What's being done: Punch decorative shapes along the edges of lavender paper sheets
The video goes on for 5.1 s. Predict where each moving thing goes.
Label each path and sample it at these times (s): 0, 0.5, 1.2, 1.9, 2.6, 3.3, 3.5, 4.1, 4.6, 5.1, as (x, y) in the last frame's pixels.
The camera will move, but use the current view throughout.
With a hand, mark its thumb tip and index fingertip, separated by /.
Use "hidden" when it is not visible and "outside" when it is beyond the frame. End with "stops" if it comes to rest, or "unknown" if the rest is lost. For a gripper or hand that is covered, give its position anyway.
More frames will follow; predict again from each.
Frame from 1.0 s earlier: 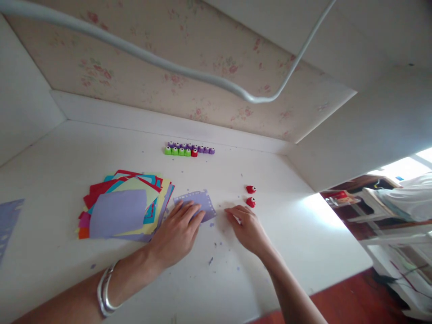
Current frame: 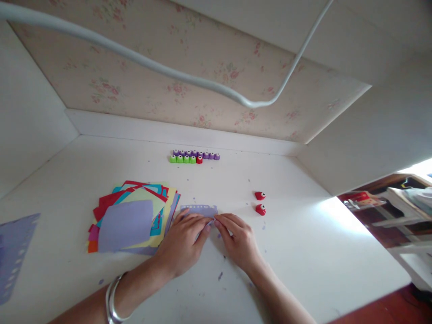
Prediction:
red craft punch: (199, 159) (199, 159) (199, 159) (199, 159) (203, 166) (230, 219) (226, 217) stops
left hand: (208, 227)/(216, 220) (208, 226)/(214, 220) (210, 240)/(215, 230) (203, 235)/(207, 229) (209, 241)/(215, 230) (214, 240)/(219, 227) (215, 240)/(218, 225) (214, 242)/(218, 226) (214, 242)/(218, 227) (214, 240)/(214, 227)
right hand: (218, 223)/(211, 218) (230, 215)/(224, 214) (240, 210)/(235, 208) (219, 186)/(217, 184) (203, 166)/(200, 164) (231, 221)/(229, 215) (228, 220)/(226, 212) stops

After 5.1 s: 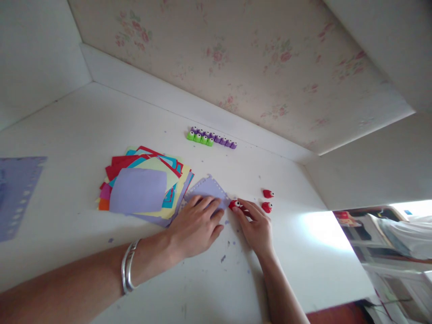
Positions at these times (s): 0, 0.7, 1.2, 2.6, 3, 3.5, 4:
left hand: (225, 226)/(225, 213) (225, 226)/(226, 216) (225, 226)/(226, 218) (226, 235)/(226, 217) stops

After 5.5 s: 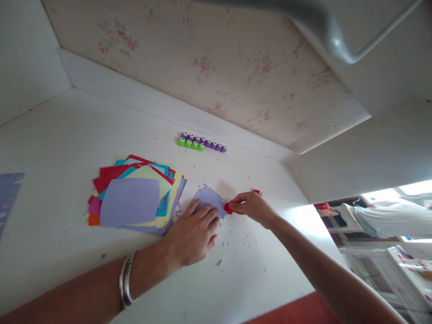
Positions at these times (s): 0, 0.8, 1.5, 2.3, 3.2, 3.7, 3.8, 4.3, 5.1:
small lavender paper sheet with punched edges: (209, 203) (210, 205) (210, 205) (199, 236) (205, 236) (208, 242) (207, 242) (203, 243) (202, 244)
red craft punch: (228, 208) (230, 208) (231, 205) (220, 208) (234, 199) (245, 201) stops
left hand: (220, 237)/(221, 222) (220, 237)/(222, 223) (220, 236)/(222, 222) (213, 208)/(212, 212) (213, 206)/(214, 208) (217, 211)/(220, 212) (216, 212)/(220, 213) (216, 214)/(218, 215) (218, 213)/(217, 218)
right hand: (228, 206)/(229, 208) (231, 205)/(228, 199) (233, 207)/(229, 199) (226, 215)/(219, 207) (236, 204)/(235, 194) (231, 211)/(225, 205) (227, 212)/(219, 208) (225, 214)/(221, 218) (223, 212)/(220, 218)

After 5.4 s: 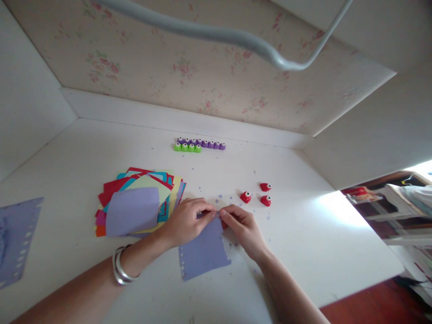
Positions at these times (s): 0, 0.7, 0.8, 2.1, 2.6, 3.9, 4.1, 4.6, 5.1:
small lavender paper sheet with punched edges: (203, 247) (202, 246) (203, 246) (202, 232) (202, 225) (211, 222) (212, 222) stops
green craft punch: (198, 148) (198, 148) (198, 148) (198, 148) (198, 150) (235, 210) stops
left hand: (216, 213)/(218, 217) (215, 212)/(216, 218) (215, 212)/(216, 217) (225, 260)/(224, 242) (219, 253)/(229, 241) (209, 238)/(225, 227) (209, 238)/(224, 226) (211, 240)/(225, 226) (215, 242)/(226, 227)
right hand: (222, 210)/(220, 219) (222, 211)/(220, 220) (222, 210)/(221, 219) (218, 182)/(211, 178) (202, 153)/(195, 150) (239, 214)/(235, 207) (239, 215)/(234, 207) (238, 214)/(234, 206) (235, 216)/(232, 208)

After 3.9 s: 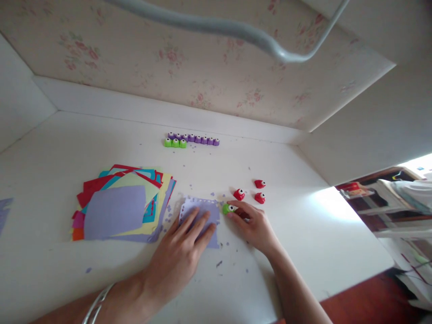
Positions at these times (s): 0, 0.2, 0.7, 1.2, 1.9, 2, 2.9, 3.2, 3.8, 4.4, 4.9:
green craft punch: (227, 209) (225, 210) (226, 208) (223, 210) (218, 213) (217, 212) (217, 212) (217, 212) (217, 212) (231, 213) (253, 210)
left hand: (198, 238)/(215, 227) (198, 239)/(214, 226) (200, 241)/(216, 226) (204, 243)/(216, 227) (212, 247)/(217, 229) (212, 247)/(216, 229) (211, 246)/(217, 230) (211, 246)/(217, 229) (209, 244)/(215, 229) (210, 243)/(213, 226) (207, 241)/(213, 223)
right hand: (230, 213)/(227, 205) (231, 214)/(226, 205) (230, 213)/(226, 204) (227, 215)/(224, 206) (226, 211)/(220, 209) (224, 211)/(220, 209) (221, 211)/(223, 210) (223, 211)/(227, 212) (222, 212)/(219, 207) (237, 214)/(232, 210) (256, 211)/(252, 206)

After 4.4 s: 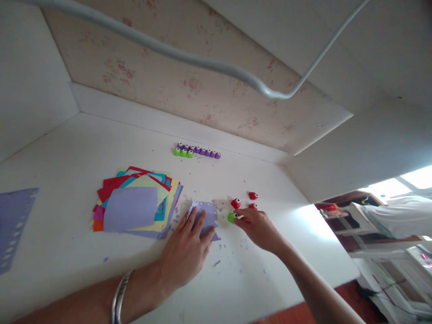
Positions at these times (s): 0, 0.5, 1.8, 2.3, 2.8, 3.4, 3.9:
red craft punch: (253, 207) (253, 207) (249, 210) (243, 201) (244, 202) (248, 207) (248, 206)
green craft punch: (232, 217) (250, 216) (246, 192) stops
right hand: (236, 219)/(231, 216) (252, 217)/(247, 214) (255, 210)/(247, 203) (249, 200)/(242, 195) (235, 204)/(242, 191) (249, 209)/(237, 201) (255, 204)/(235, 199)

